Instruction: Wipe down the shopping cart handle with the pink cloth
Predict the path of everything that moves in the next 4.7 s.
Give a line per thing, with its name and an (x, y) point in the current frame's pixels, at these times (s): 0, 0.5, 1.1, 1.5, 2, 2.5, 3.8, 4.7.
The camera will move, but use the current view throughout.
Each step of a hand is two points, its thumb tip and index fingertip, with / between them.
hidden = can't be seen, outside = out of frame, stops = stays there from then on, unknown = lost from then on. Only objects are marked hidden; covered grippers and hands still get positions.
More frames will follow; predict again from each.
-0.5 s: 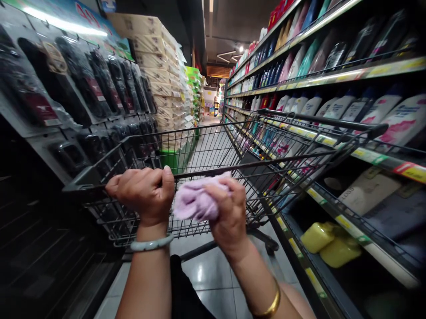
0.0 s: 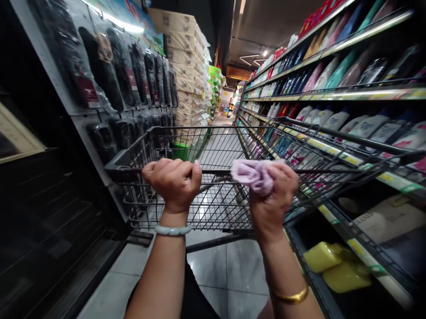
pink cloth: (254, 175) (226, 157) (264, 158) (254, 174) (210, 172) (270, 192) (346, 196) (385, 197)
left hand: (195, 162)/(190, 180) (191, 163)/(188, 179) (186, 153)/(182, 170) (213, 148)/(203, 159) (206, 177)/(196, 185) (207, 164)/(196, 188) (214, 158)/(202, 178) (292, 162)/(258, 179)
right hand: (256, 177)/(264, 164) (235, 165)/(234, 166) (274, 168)/(268, 160) (274, 184)/(251, 165) (212, 175)/(216, 167) (282, 213)/(275, 197) (347, 217)/(344, 197) (348, 203)/(342, 182)

